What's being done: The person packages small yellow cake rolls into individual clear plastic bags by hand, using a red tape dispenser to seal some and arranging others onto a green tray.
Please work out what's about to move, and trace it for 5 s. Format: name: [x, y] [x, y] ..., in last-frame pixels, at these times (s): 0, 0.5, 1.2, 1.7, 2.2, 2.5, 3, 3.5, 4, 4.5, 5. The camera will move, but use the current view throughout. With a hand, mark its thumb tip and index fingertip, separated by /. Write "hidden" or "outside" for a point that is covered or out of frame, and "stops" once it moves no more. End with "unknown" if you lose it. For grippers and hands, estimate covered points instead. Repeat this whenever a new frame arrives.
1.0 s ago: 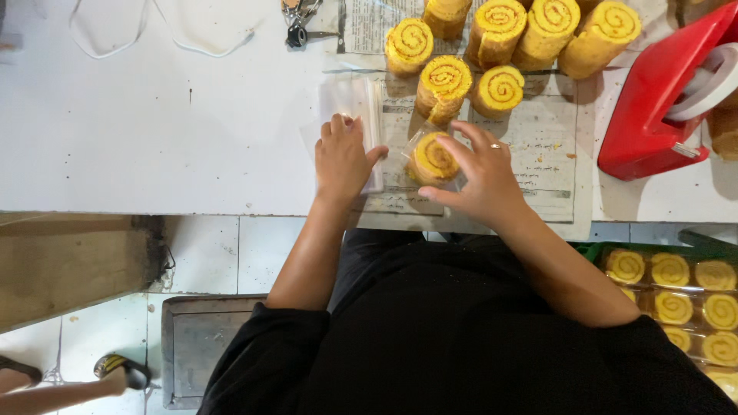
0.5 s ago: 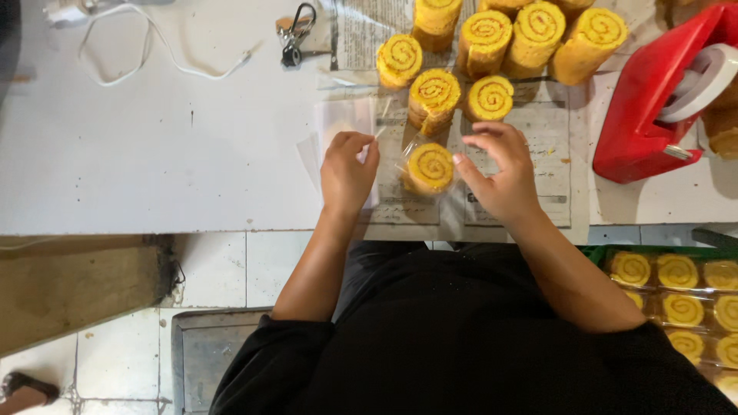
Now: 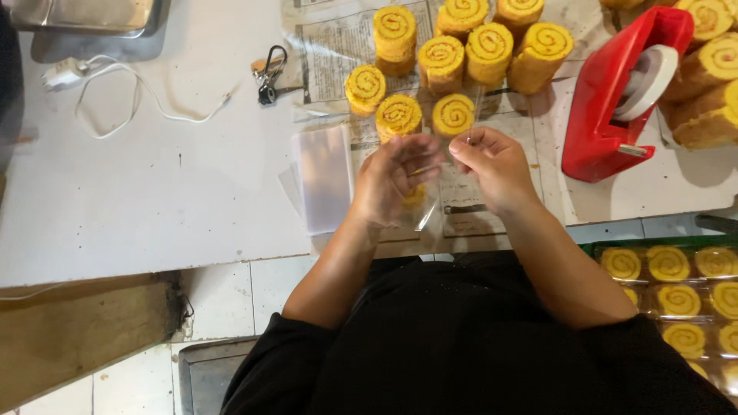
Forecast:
yellow cake roll slice: [454, 113] [454, 116] [481, 146] [453, 177] [459, 184] [458, 189] [467, 185] [505, 181] [553, 186] stops
clear plastic bag: [431, 184] [400, 178] [423, 179] [445, 189] [458, 192] [459, 193] [471, 186] [504, 183] [557, 187] [561, 190] [562, 192]
left hand: [397, 138]/[426, 139] [387, 155]/[393, 147] [415, 164]/[434, 134] [444, 185]/[450, 156] [432, 170]/[458, 159] [452, 185]/[456, 163] [458, 188]/[461, 157] [465, 183]/[466, 149] [543, 182]/[520, 156] [552, 176]/[543, 171] [555, 178]/[546, 173]
right hand: [451, 148]/[456, 144] [442, 132]/[469, 101] [484, 171]/[510, 119] [493, 144]/[493, 128] [486, 184]/[477, 184] [492, 194]/[474, 191] [484, 200]/[495, 202] [518, 183]/[554, 184] [570, 186]/[608, 173] [638, 138]/[635, 145] [637, 161]/[633, 174]

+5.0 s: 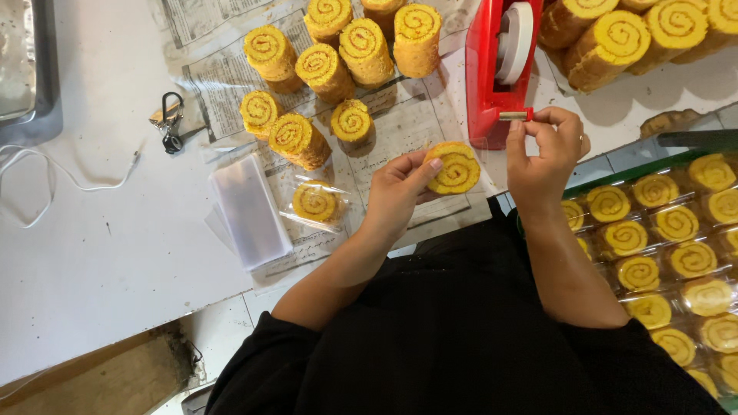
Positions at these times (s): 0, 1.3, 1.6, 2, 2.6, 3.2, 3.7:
yellow cake roll slice: [452, 168] [402, 179] [407, 197] [324, 190] [310, 206] [369, 161] [388, 172]
clear plastic bag: [453, 169] [402, 180] [407, 198] [325, 192] [308, 208] [369, 163] [388, 174]
stack of wrapped cake slices: [316, 202] [316, 202] [316, 202] [316, 202] [316, 202] [387, 187] [396, 199]
left hand: [439, 159]/[438, 153] [396, 174]/[395, 162] [398, 190]/[394, 176] [258, 199]/[273, 195] [303, 222]/[300, 215] [378, 224]/[348, 164] [389, 229]/[367, 171]
right hand: [517, 121]/[518, 133] [398, 172]/[403, 165] [403, 165]/[407, 158] [316, 175]/[325, 157] [305, 213]/[309, 188] [388, 223]/[385, 155] [402, 232]/[405, 163]

